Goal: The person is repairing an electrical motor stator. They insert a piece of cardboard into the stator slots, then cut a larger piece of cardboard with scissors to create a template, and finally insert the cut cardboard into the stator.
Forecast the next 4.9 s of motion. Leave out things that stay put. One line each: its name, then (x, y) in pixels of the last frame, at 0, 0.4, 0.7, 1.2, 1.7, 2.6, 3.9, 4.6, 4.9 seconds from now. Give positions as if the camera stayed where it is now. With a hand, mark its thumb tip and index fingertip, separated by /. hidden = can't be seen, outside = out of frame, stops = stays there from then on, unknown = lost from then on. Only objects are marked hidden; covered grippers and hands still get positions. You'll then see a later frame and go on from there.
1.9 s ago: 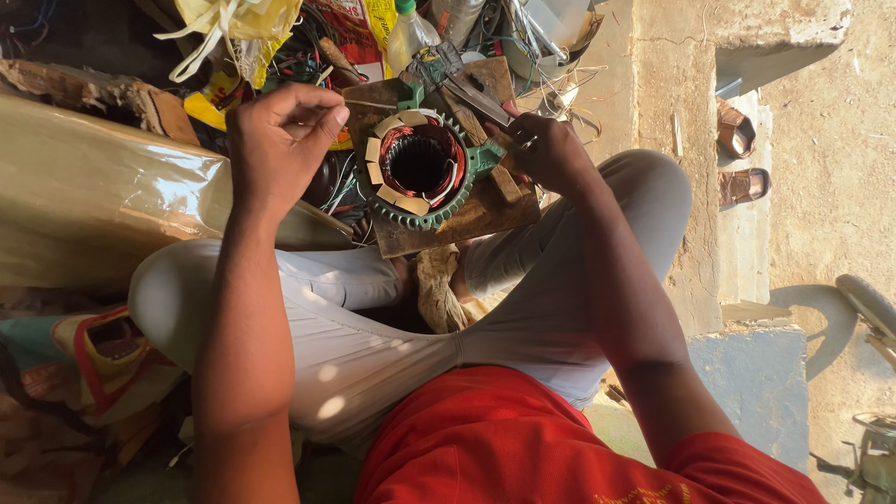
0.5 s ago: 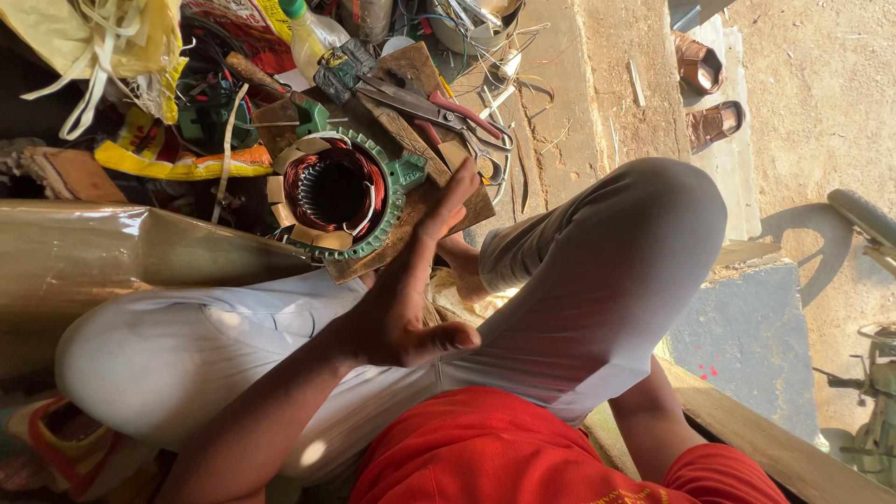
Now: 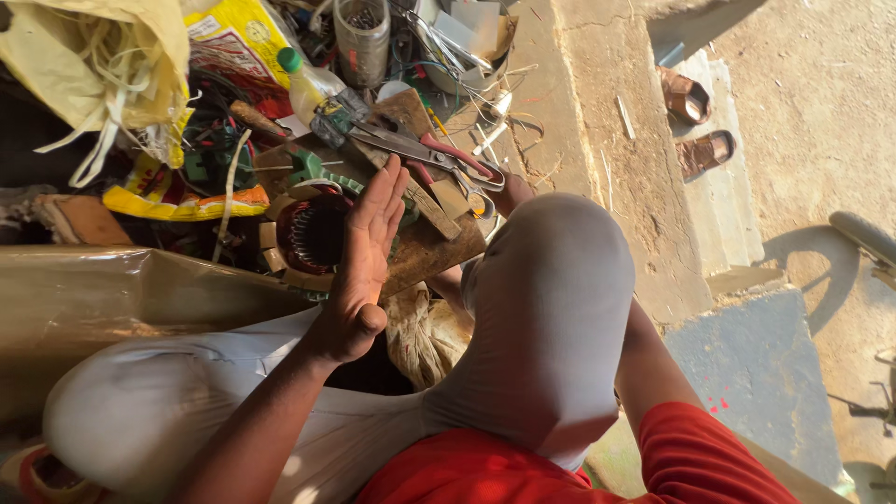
large glossy brown insulation sheet: (112, 301) (112, 301) (112, 301) (112, 301) (112, 301) (112, 301) (29, 314) (29, 272) (162, 295)
small brown cardboard piece: hidden hidden hidden (395, 74) (371, 228) (381, 188) (377, 184) hidden hidden
left hand: (370, 321)/(380, 164) (230, 234)/(346, 156) (188, 249)/(306, 172) (329, 249)/(322, 194) (351, 276)/(347, 268) (393, 278)/(386, 275) outside outside (55, 285)/(14, 223)
right hand: (510, 216)/(513, 213) (493, 191)/(495, 187) (504, 164)/(505, 159) (442, 98)/(426, 58) (388, 225)/(372, 230) (383, 193)/(371, 201) (393, 192)/(387, 168) (322, 250)/(308, 238) (366, 205)/(370, 209)

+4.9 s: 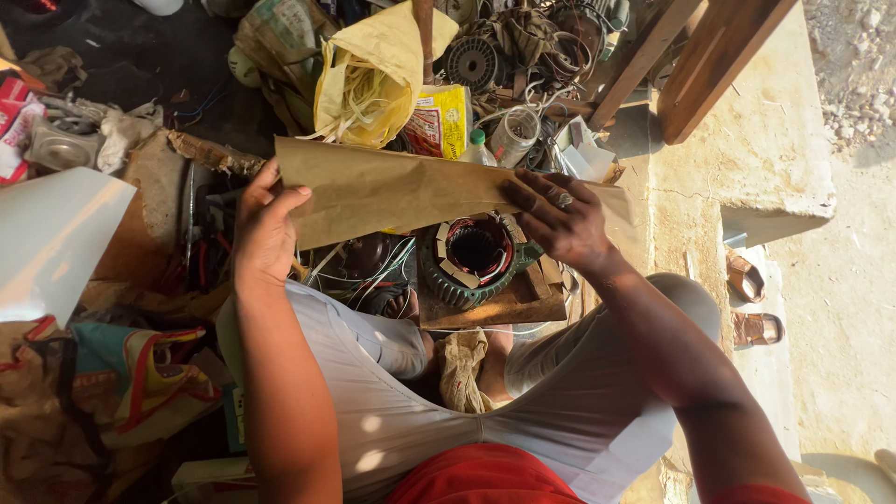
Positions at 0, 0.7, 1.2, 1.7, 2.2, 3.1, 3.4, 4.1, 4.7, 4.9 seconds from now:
large glossy brown insulation sheet: (420, 189) (366, 157) (328, 124) (360, 136) (356, 129) (352, 143) (347, 139) (320, 126) (319, 125) (314, 120)
small brown cardboard piece: hidden hidden hidden (455, 263) (455, 262) (433, 228) (424, 217) (360, 200) (343, 186) (339, 180)
left hand: (308, 187)/(300, 146) (302, 210)/(260, 135) (367, 251)/(379, 137) (390, 181)/(393, 165) (442, 216)/(414, 184) (397, 194)/(390, 183) (415, 211)/(419, 208) (335, 191)/(342, 186) (333, 179)/(318, 172) (325, 176)/(314, 169)
right hand: (515, 204)/(516, 208) (550, 167)/(544, 173) (524, 146)/(527, 141) (458, 254)/(454, 244) (447, 238)/(455, 230) (441, 227)/(444, 216) (439, 231)/(444, 211) (563, 216)/(568, 208) (579, 262)/(578, 259) (567, 274)/(575, 259)

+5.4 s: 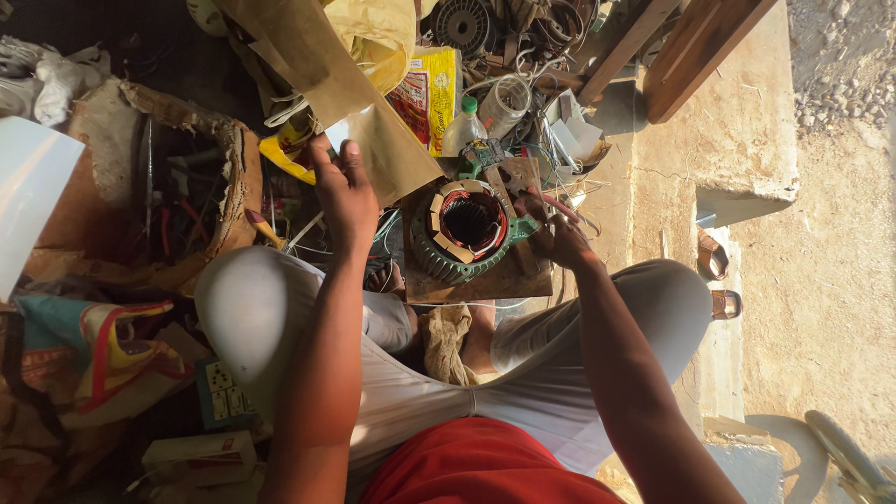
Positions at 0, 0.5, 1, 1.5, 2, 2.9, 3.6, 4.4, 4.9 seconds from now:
large metal scissors: (536, 199) (545, 199) (539, 183) (458, 316) (397, 257) (389, 253) (385, 255) (384, 240) (560, 203)
large glossy brown insulation sheet: (336, 91) (349, 81) (348, 85) (323, 115) (271, 130) (266, 131) (274, 140) (292, 145) (598, 59)
left hand: (352, 146)/(339, 136) (363, 138)/(354, 126) (361, 143)/(350, 131) (339, 167)/(329, 154) (314, 182)/(298, 171) (312, 177)/(298, 165) (309, 180)/(300, 170) (308, 146)/(301, 137) (542, 25)/outside
right hand: (529, 241)/(533, 200) (542, 236)/(530, 202) (545, 226)/(573, 199) (483, 376)/(467, 350) (402, 295)/(399, 271) (399, 294)/(392, 263) (396, 299)/(390, 267) (395, 280)/(391, 254) (542, 303)/(538, 250)

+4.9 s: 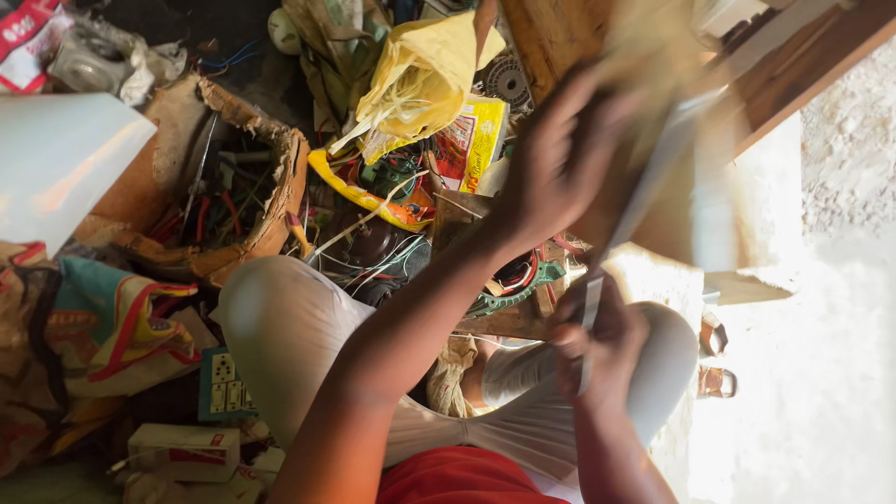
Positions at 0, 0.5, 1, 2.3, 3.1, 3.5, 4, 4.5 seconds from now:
large metal scissors: (609, 252) (499, 360) (502, 363) (503, 352) (503, 351) (499, 349) (499, 363) (472, 343)
large glossy brown insulation sheet: (665, 140) (524, 227) (521, 228) (527, 244) (530, 252) (529, 256) (492, 232) (298, 250)
small brown cardboard piece: hidden (477, 303) (483, 316) (467, 261) (477, 264) (473, 275) hidden hidden
left hand: (624, 103)/(635, 65) (471, 285)/(463, 290) (478, 294)/(470, 296) (482, 288)/(475, 285) (483, 298)/(478, 308) (481, 297)/(475, 295) (399, 224)/(416, 230) (383, 263)/(380, 254)
right hand: (569, 340)/(567, 294) (491, 403)/(484, 374) (489, 411)/(490, 375) (493, 394)/(490, 365) (491, 400)/(490, 365) (484, 403)/(488, 361) (501, 440)/(503, 367) (473, 415)/(467, 354)

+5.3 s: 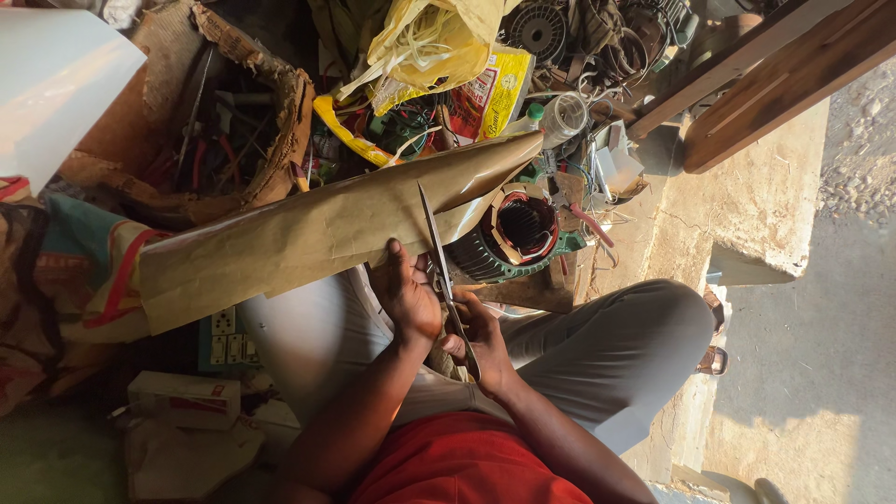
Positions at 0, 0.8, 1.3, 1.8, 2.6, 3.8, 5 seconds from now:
large metal scissors: (447, 287) (438, 283) (434, 281) (463, 342) (482, 316) (591, 219) (657, 159)
large glossy brown insulation sheet: (336, 227) (332, 231) (332, 229) (345, 204) (341, 210) (450, 167) (450, 167)
long printed cardboard strip: hidden hidden hidden (414, 218) hidden (471, 178) (540, 206)
left hand: (393, 249)/(400, 251) (390, 252)/(405, 267) (396, 246)/(420, 232) (366, 215)/(356, 209) (333, 206)/(340, 208) (478, 147)/(463, 132) (479, 236)/(510, 183)
right hand: (444, 344)/(441, 292) (440, 339)/(435, 294) (436, 340)/(432, 294) (471, 415)/(470, 345) (494, 393)/(488, 319) (559, 283)/(603, 221) (603, 196)/(627, 185)

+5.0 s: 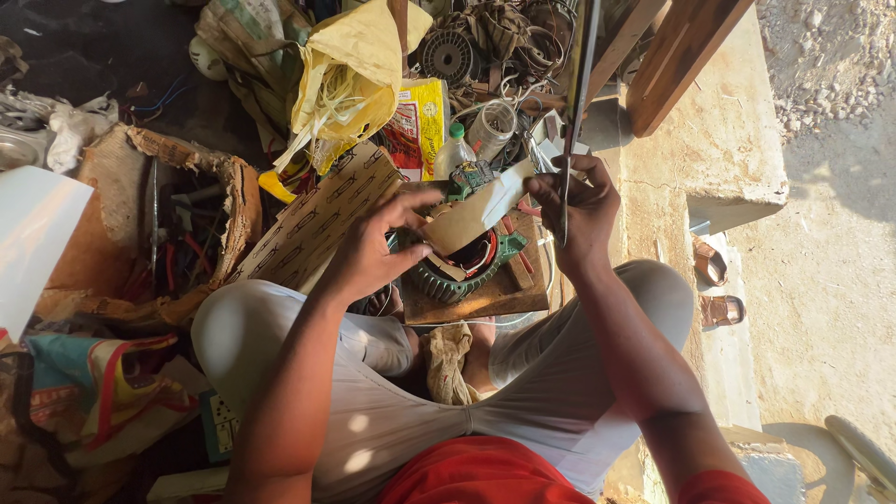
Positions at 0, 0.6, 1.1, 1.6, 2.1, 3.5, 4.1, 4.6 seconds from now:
large metal scissors: (571, 133) (484, 224) (505, 182) (536, 158) (501, 181) (480, 291) stops
long printed cardboard strip: (476, 210) (413, 214) (415, 234) (436, 248) (446, 206) (420, 163) (431, 171) (431, 169)
left hand: (428, 254)/(437, 199) (370, 200)/(387, 171) (412, 208)/(375, 155) (430, 262)/(450, 208) (431, 221)/(415, 214) (444, 249)/(406, 154) (449, 255)/(417, 160) (450, 256)/(421, 161)
right hand: (533, 182)/(554, 164) (476, 264)/(491, 234) (488, 241)/(509, 212) (505, 218)/(528, 202) (475, 243)/(495, 223) (478, 351)/(467, 297) stops

